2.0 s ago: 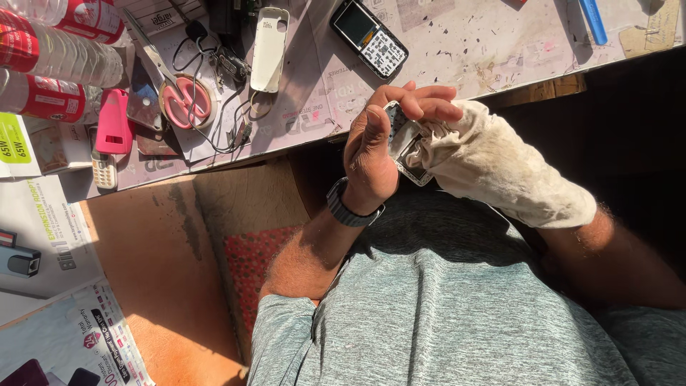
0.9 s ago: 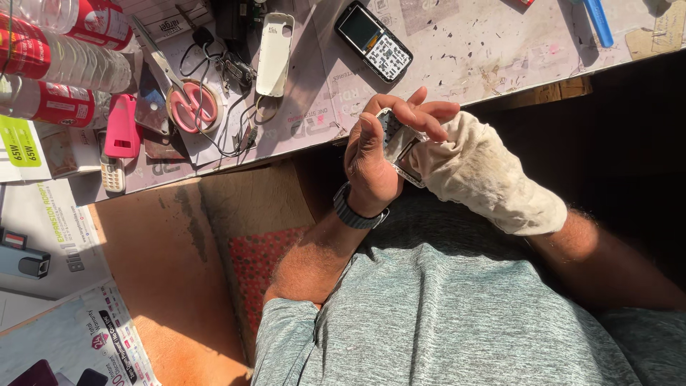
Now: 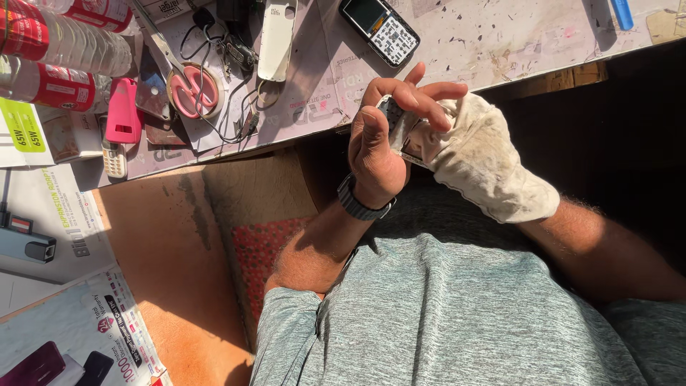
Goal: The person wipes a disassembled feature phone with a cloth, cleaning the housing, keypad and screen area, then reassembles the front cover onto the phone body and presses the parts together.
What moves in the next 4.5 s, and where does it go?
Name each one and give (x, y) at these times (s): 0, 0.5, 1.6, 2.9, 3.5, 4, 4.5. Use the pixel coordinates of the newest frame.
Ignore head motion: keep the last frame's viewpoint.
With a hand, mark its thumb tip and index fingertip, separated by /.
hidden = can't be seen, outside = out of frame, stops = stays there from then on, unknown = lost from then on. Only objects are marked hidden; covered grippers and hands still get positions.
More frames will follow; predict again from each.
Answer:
white phone front cover with keypad: (406, 132) (396, 121) (392, 131) (402, 131) (395, 133) (390, 144) (402, 147)
left hand: (363, 116)/(413, 109) (357, 108)/(405, 107) (347, 114)/(401, 110) (356, 116)/(417, 119) (349, 122)/(405, 115) (353, 141)/(407, 129) (360, 127)/(415, 135)
right hand: (416, 142)/(424, 132) (422, 146)/(416, 126) (411, 151)/(415, 131) (416, 158)/(420, 152) (419, 158)/(426, 130) (421, 154)/(420, 135) (425, 163)/(422, 146)

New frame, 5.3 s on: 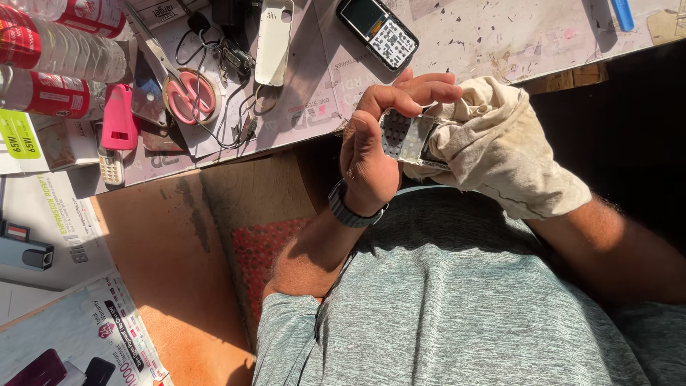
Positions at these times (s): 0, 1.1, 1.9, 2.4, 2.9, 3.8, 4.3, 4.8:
white phone front cover with keypad: (415, 140) (376, 139) (374, 139) (365, 141) (399, 141) (342, 145) (377, 176) (386, 161)
off-white cloth: (504, 150) (499, 147) (494, 143) (480, 144) (494, 148) (461, 168) (447, 156) (456, 151)
left hand: (363, 125)/(412, 121) (301, 134)/(354, 117) (310, 159)/(344, 124) (304, 158)/(337, 125) (390, 173)/(391, 129) (311, 149)/(338, 149) (352, 165)/(390, 156) (359, 161)/(393, 152)
right hand: (429, 165)/(431, 124) (429, 151)/(431, 122) (427, 162)/(429, 122) (410, 155)/(410, 121) (429, 140)/(428, 123) (390, 173)/(390, 172) (378, 152)/(390, 145) (381, 148)/(396, 142)

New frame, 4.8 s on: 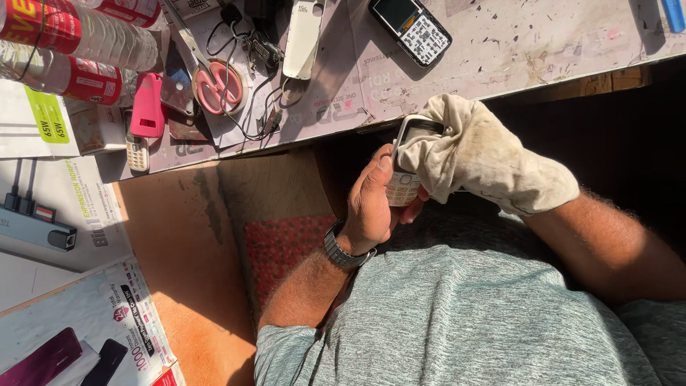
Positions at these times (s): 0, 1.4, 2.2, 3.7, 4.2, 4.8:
white phone front cover with keypad: (411, 161) (373, 165) (360, 162) (219, 171) (242, 105) (261, 150)
off-white cloth: (485, 153) (444, 154) (457, 151) hidden hidden (205, 50)
left hand: (383, 160)/(417, 153) (351, 172)/(380, 163) (335, 165)/(365, 166) (231, 193)/(255, 169) (285, 126)/(263, 125) (274, 139)/(314, 149)
right hand: (406, 148)/(422, 142) (379, 146)/(388, 142) (385, 150)/(402, 143) unknown

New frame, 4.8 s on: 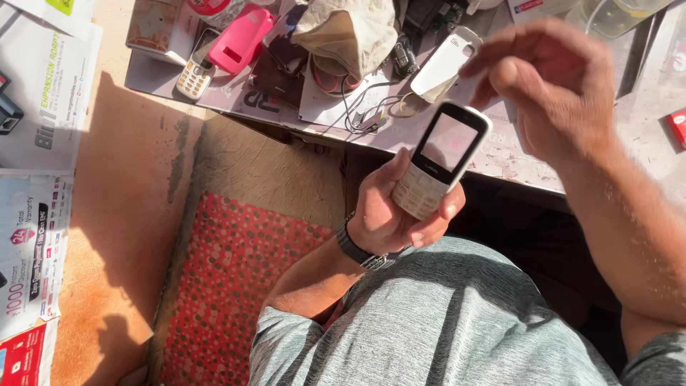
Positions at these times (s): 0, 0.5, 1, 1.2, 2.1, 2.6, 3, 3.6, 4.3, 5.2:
white phone front cover with keypad: (441, 161) (571, 221) (587, 276) (581, 243) (648, 182) (652, 176) (661, 171) stops
off-white cloth: (348, 32) (348, 32) (348, 32) (348, 32) (348, 32) (348, 32) (348, 32) (348, 32) (348, 32) (365, 57)
black phone body with exposed keypad board: (542, 113) (542, 113) (542, 113) (542, 113) (542, 113) (542, 113) (544, 107) (536, 155) (503, 208) (345, 172)
left hand: (399, 147)/(441, 175) (526, 250)/(523, 237) (582, 290)/(567, 255) (562, 271)/(548, 226) (492, 149)/(493, 118) (490, 156)/(488, 124) (493, 136)/(488, 109) (484, 126)/(542, 130) (462, 163)/(523, 183) (317, 151)/(362, 141)
right hand: (491, 72)/(476, 56) (639, 258)/(548, 193) (576, 327)/(635, 243) (572, 291)/(604, 191) (651, 168)/(663, 157) (652, 162)/outside (517, 139)/(562, 104) (515, 197)/(579, 165) (604, 175)/(608, 171) (401, 45)/(401, 36)

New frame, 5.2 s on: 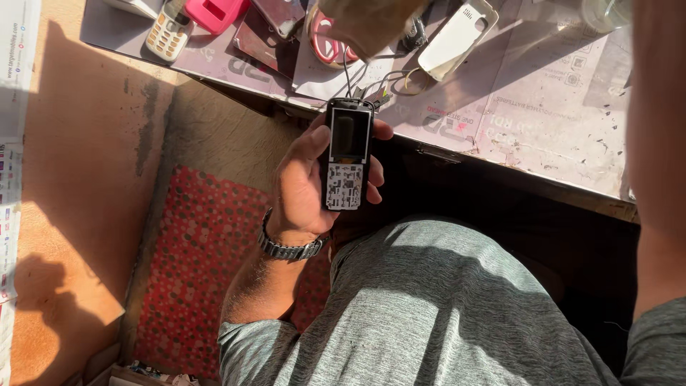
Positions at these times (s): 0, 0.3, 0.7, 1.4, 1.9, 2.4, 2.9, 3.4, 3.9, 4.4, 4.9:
white phone front cover with keypad: (657, 164) (657, 164) (657, 164) (657, 164) (657, 164) (657, 164) (657, 164) (657, 164) (657, 164) (625, 193) hidden
off-white cloth: (370, 24) (559, 145) (633, 231) (563, 232) (560, 222) (592, 274) (570, 262) (578, 271) (546, 236) (511, 242) (493, 243)
black phone body with exposed keypad board: (347, 154) (390, 151) (478, 159) (515, 144) (513, 144) (513, 144) (509, 146) (500, 149) (507, 149) (502, 122) hidden
left hand: (317, 129)/(365, 120) (372, 123)/(413, 123) (467, 150)/(495, 136) (515, 149)/(524, 123) (572, 221)/(582, 175) (560, 236)/(565, 222) (502, 180)/(509, 133) (502, 175)/(513, 138) (524, 181)/(533, 140) (612, 180)/(621, 177) (625, 166)/(630, 164)
right hand: (413, 12)/(413, 2) (622, 115)/(595, 108) outside/(652, 229) (558, 234)/(569, 206) (554, 255)/(549, 213) (616, 311)/(615, 308) (579, 286)/(592, 246) (566, 277)/(571, 243) (520, 254)/(542, 236) (494, 260)/(509, 247) (486, 261)/(495, 249)

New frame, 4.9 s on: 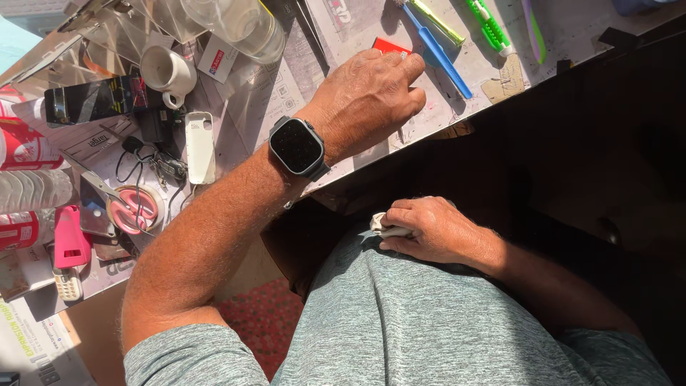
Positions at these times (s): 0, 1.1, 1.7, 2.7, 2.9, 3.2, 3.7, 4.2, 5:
off-white cloth: (384, 226) (409, 203) (328, 173) (319, 163) (318, 162) (315, 156) (329, 148) (319, 146) (313, 161)
left hand: (400, 100)/(401, 97) (326, 190)/(287, 165) (313, 183)/(302, 165) (317, 181)/(293, 158) (318, 181)/(290, 155) (317, 176)/(288, 155) (319, 178)/(298, 162) stops
right hand: (383, 249)/(388, 230) (415, 204)/(395, 167) (343, 183)/(310, 154) (323, 164)/(314, 144) (322, 163)/(311, 145) (321, 160)/(304, 146) (326, 144)/(316, 135) (314, 145)/(311, 136) (315, 166)/(308, 158)

